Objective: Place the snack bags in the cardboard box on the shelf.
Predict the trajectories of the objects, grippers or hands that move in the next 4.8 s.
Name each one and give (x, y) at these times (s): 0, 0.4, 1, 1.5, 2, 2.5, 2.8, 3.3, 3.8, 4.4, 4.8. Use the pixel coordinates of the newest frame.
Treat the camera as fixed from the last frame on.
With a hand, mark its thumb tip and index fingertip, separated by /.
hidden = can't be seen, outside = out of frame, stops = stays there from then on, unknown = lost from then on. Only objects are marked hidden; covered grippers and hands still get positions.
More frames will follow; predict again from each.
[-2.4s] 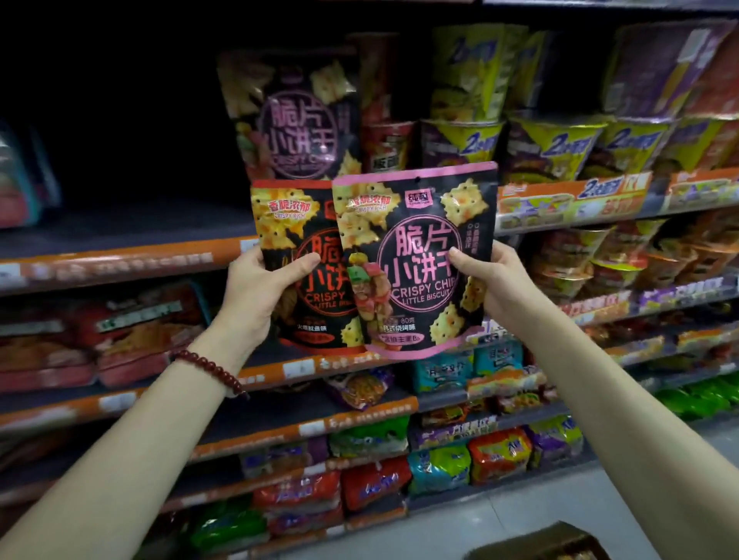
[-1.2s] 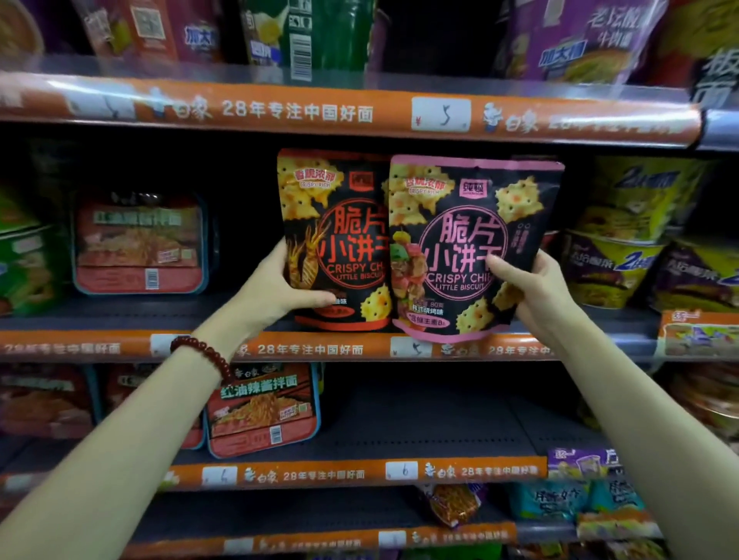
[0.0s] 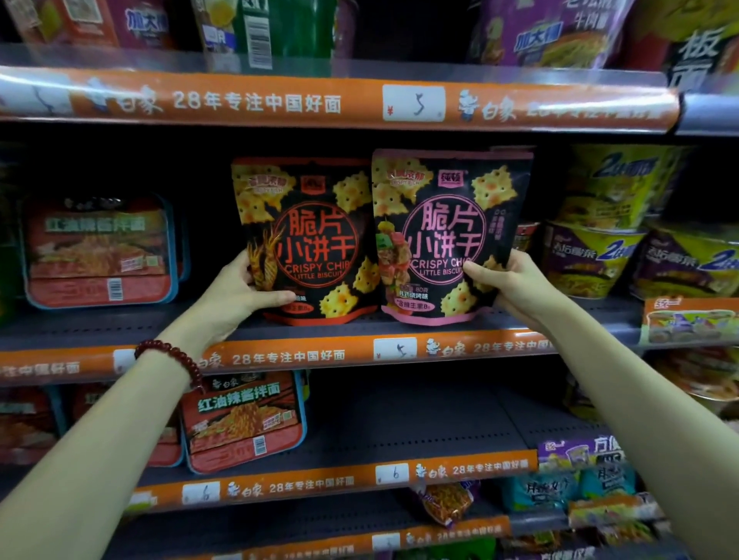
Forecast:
right hand: (460, 267)/(456, 250) (454, 292)/(457, 255) (453, 293)/(453, 266) (469, 284)/(479, 264) (531, 320)/(537, 307) outside outside outside outside outside outside

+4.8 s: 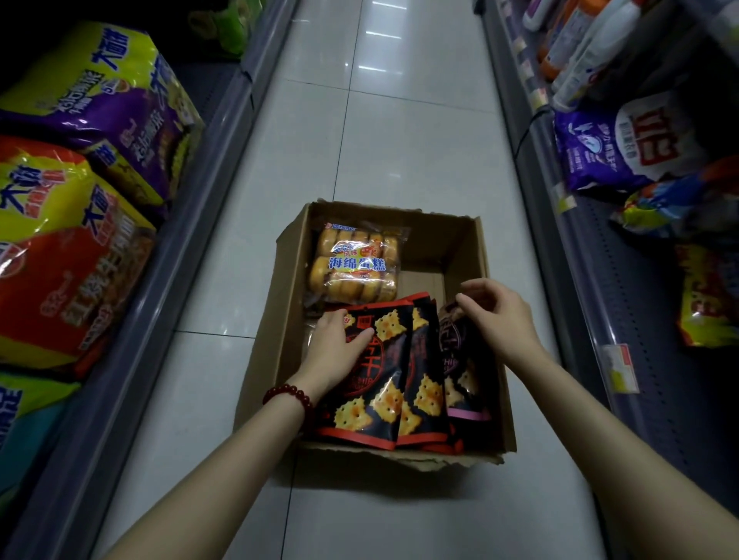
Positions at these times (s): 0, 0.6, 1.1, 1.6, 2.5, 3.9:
black and red biscuit bag: (363, 376) (356, 373) (337, 363) (334, 361) (237, 167) hidden
black and pink biscuit bag: (464, 364) (462, 358) (456, 356) (454, 352) (593, 93) hidden
left hand: (372, 325)/(348, 304) (424, 368)/(373, 315) (367, 344)/(348, 306) (369, 362)/(332, 310) (219, 60)/(239, 44) unknown
right hand: (459, 292)/(460, 284) (476, 323)/(476, 311) (451, 323)/(470, 302) (454, 336)/(476, 298) outside unknown

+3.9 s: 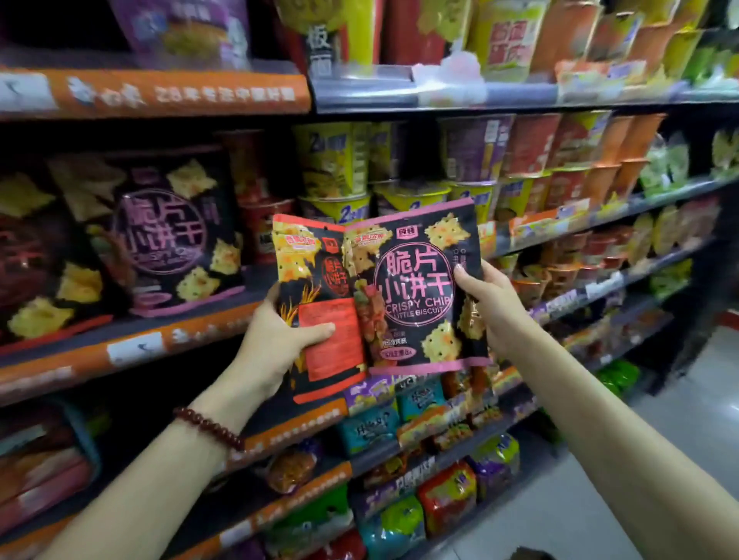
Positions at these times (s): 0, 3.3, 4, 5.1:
black and red biscuit bag: (320, 308) outside (4, 261) hidden
black and pink biscuit bag: (416, 289) (185, 235) (184, 236) (219, 239)
left hand: (336, 328)/(314, 287) outside outside (451, 385)/(445, 373)
right hand: (451, 266)/(440, 258) (205, 291)/(203, 259) (198, 284)/(220, 258) (505, 393)/(514, 380)

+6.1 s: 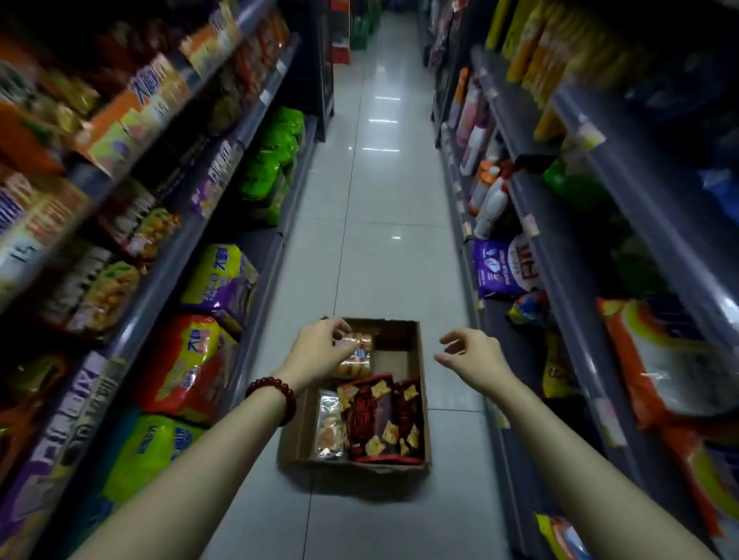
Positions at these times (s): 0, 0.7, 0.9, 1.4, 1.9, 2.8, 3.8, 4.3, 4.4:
left hand: (358, 343)/(352, 335) (362, 400)/(358, 390) (362, 403)/(359, 393) (395, 403)/(368, 379) (390, 410)/(362, 379) (385, 411)/(363, 380) stops
right hand: (435, 353)/(441, 343) (410, 394)/(415, 386) (408, 393)/(414, 385) (408, 390)/(412, 382) (409, 382)/(412, 372) (415, 390)/(414, 379) (412, 408)/(415, 393) (403, 403)/(409, 390) (401, 406)/(408, 391)

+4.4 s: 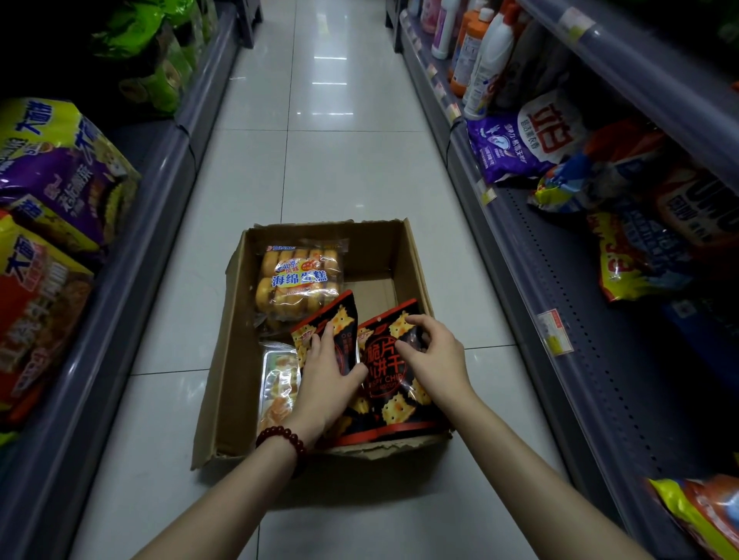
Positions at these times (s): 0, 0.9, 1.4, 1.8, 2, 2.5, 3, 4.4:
black and red biscuit bag: (395, 368) (391, 368) (391, 368) (389, 371) (386, 369) (380, 371) (380, 368) hidden
left hand: (366, 360)/(327, 317) (358, 356)/(325, 312) (357, 358)/(324, 313) (356, 358)/(322, 315) (358, 358)/(324, 315) (365, 372)/(328, 318) (331, 374)/(313, 322) unknown
right hand: (398, 339)/(405, 316) (371, 293)/(373, 261) (361, 301)/(369, 267) (374, 301)/(384, 293) (372, 322)/(398, 289) (374, 378)/(394, 319) (381, 361)/(383, 336) unknown

